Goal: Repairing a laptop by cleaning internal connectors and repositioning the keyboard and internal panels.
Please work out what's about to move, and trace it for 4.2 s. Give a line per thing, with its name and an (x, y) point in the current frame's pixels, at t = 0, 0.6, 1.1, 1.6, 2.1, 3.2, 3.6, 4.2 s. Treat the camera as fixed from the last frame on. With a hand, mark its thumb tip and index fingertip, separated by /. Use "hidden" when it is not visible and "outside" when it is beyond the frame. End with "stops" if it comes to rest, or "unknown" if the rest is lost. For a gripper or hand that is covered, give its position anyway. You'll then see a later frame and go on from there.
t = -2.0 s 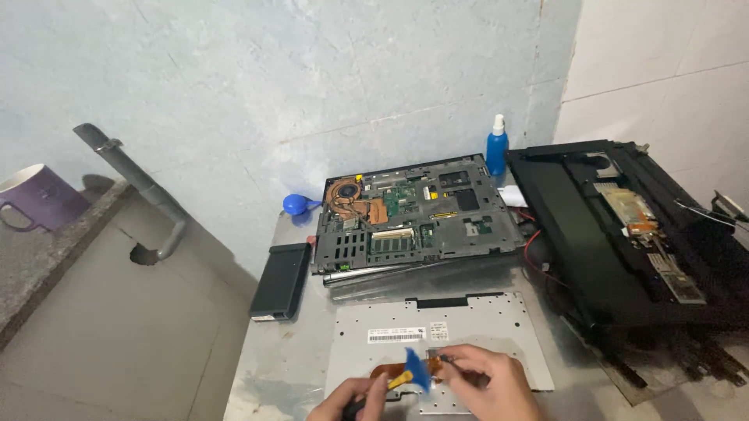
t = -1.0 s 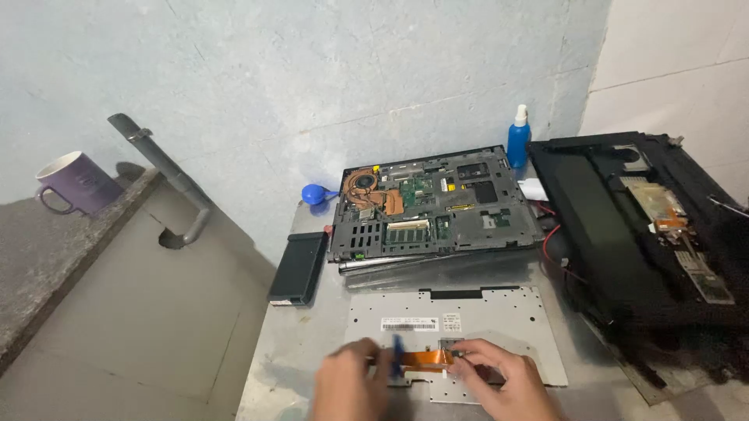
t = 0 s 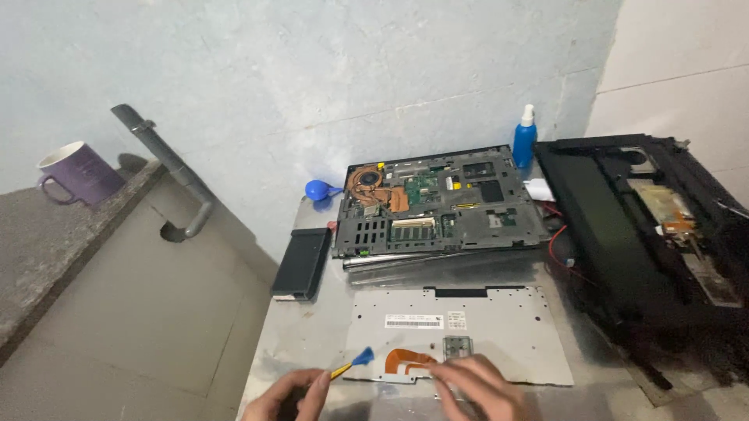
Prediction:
small brush with blue bristles: (344, 368) (391, 361) (391, 398) (348, 385) (353, 293) (373, 288) (369, 370) (402, 290)
orange ribbon cable: (405, 357) (388, 390) (397, 373) (405, 356) stops
left hand: (326, 373)/(328, 388) (386, 351)/(377, 363) (383, 391)/(373, 400) (334, 384)/(332, 390) (347, 303)/(348, 300) (370, 296)/(368, 305) (368, 362)/(361, 370) (396, 298)/(391, 311)
right hand: (436, 387)/(426, 365) (365, 420)/outside unknown

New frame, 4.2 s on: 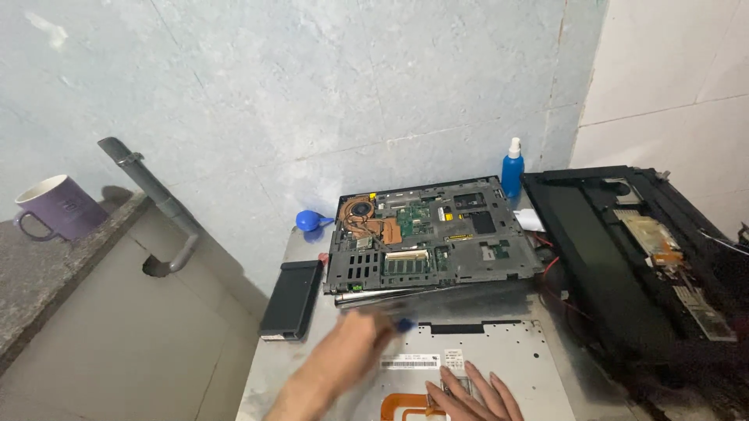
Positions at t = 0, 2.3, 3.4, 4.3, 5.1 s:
small brush with blue bristles: (398, 327) (512, 316) (402, 365) (408, 371) (464, 378)
laptop keyboard with silver backplate: (453, 375) (461, 370) (448, 389) (457, 393) (431, 418)
left hand: (392, 336)/(388, 351) (504, 322)/(501, 328) (394, 351)/(389, 362) (400, 360)/(389, 379) (356, 409)/(334, 366)
right hand: outside/(426, 383) (447, 407)/(442, 389) outside/(431, 391) outside/(435, 392) (473, 379)/(468, 384)

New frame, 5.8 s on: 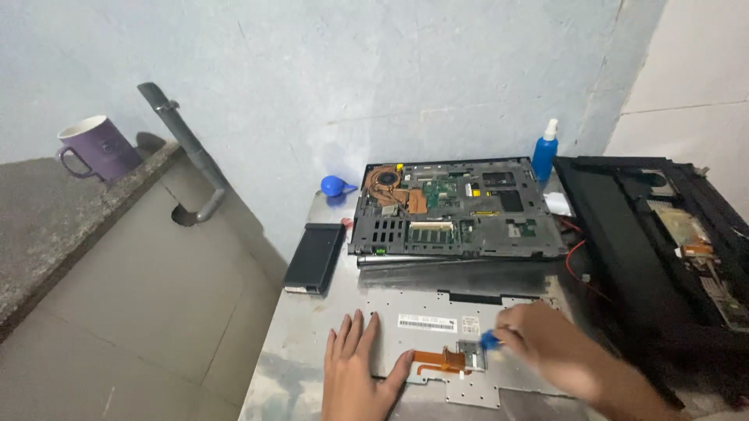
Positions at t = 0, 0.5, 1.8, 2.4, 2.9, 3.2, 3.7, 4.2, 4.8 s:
small brush with blue bristles: (495, 339) (537, 349) (505, 308) (532, 351) (468, 371) (519, 371) (446, 372) (573, 372) (534, 288)
right hand: (495, 336)/(506, 348) (541, 343)/(551, 344) (514, 304)/(516, 312) (533, 341)/(540, 353) (460, 346)/(456, 375) (499, 340)/(510, 376) (431, 337)/(456, 368) (563, 343)/(568, 359) (527, 285)/(536, 288)

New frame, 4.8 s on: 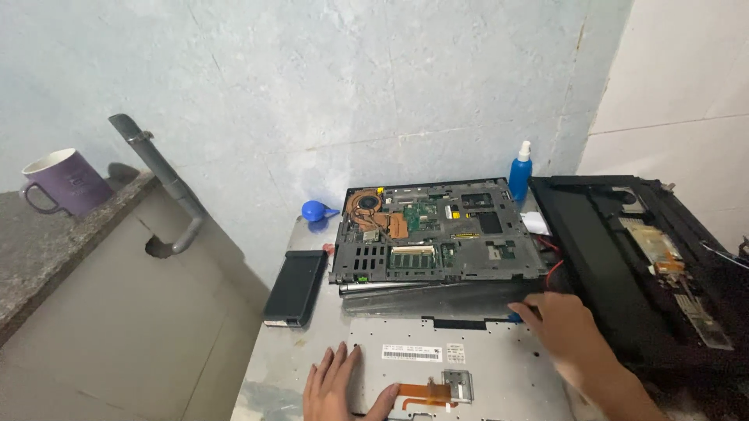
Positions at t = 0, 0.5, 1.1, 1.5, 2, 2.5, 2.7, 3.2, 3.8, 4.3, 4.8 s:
small brush with blue bristles: (518, 313) (563, 412) (518, 322) (514, 366) (507, 369) (477, 334) (491, 400) (477, 336) (451, 314) (434, 320) (453, 309)
right hand: (512, 311)/(520, 313) (544, 394)/(589, 417) (498, 303)/(525, 327) (507, 388)/(516, 387) (478, 331)/(504, 366) (469, 352)/(492, 362) (482, 411)/(505, 414) (462, 305)/(474, 328) (432, 295)/(440, 318) (404, 291)/(436, 318) (437, 282)/(455, 307)

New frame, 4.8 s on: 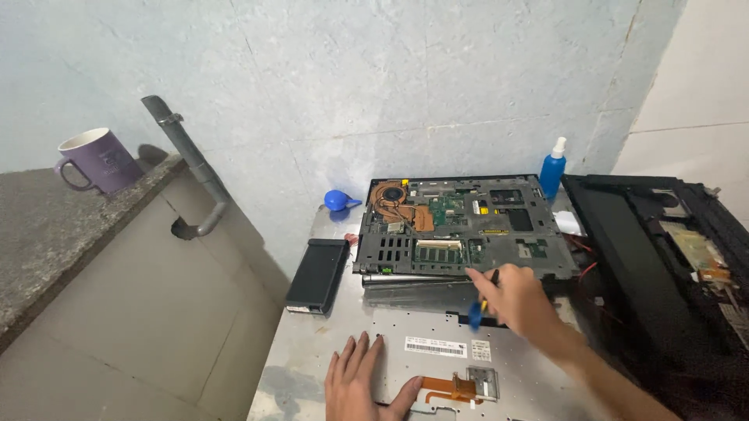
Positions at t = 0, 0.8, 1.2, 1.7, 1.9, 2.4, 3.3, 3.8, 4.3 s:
small brush with blue bristles: (482, 305) (367, 330) (373, 395) (368, 308) (369, 328) (374, 389) (395, 391) (407, 392) (419, 308)
left hand: (421, 378)/(380, 337) (406, 370)/(335, 328) (313, 364)/(314, 352) (321, 365)/(321, 352) (321, 368)/(321, 353) (323, 375)/(327, 355) (419, 420)/(356, 343) outside/(344, 341) (430, 412)/(350, 341)
right hand: (467, 277)/(484, 304) (351, 309)/(366, 338) (349, 362)/(368, 400) (346, 284)/(367, 304) (345, 319)/(364, 319) (347, 384)/(363, 398) (368, 332)/(373, 330) (385, 354)/(401, 396) (401, 286)/(411, 309)

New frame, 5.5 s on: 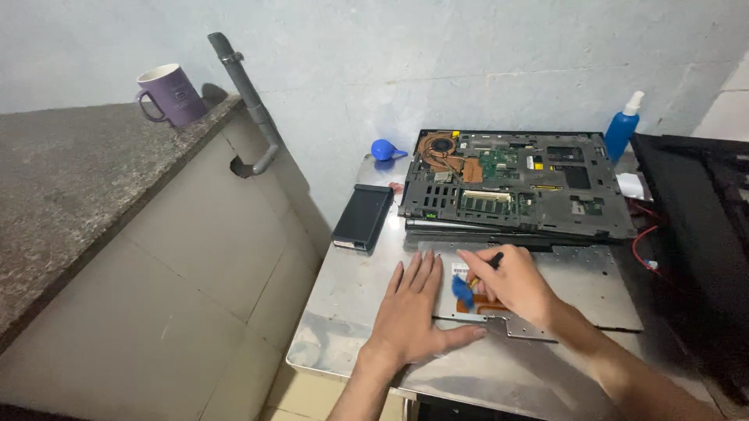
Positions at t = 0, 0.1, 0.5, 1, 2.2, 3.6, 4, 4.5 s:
small brush with blue bristles: (473, 283) (472, 272) (469, 253) (474, 280) (500, 315) (587, 331) (586, 324) (646, 330)
left hand: (482, 332)/(439, 257) (483, 332)/(438, 257) (481, 325)/(435, 257) (485, 324)/(439, 256) (489, 342)/(434, 250) (484, 318)/(452, 259) (486, 317)/(452, 258) (477, 316)/(450, 260)
right hand: (460, 253)/(469, 285) (458, 248)/(462, 272) (448, 253)/(453, 250) (449, 254)/(476, 281) (482, 285)/(500, 313) (579, 298)/(582, 336) (584, 295)/(585, 331) (642, 312)/(654, 335)

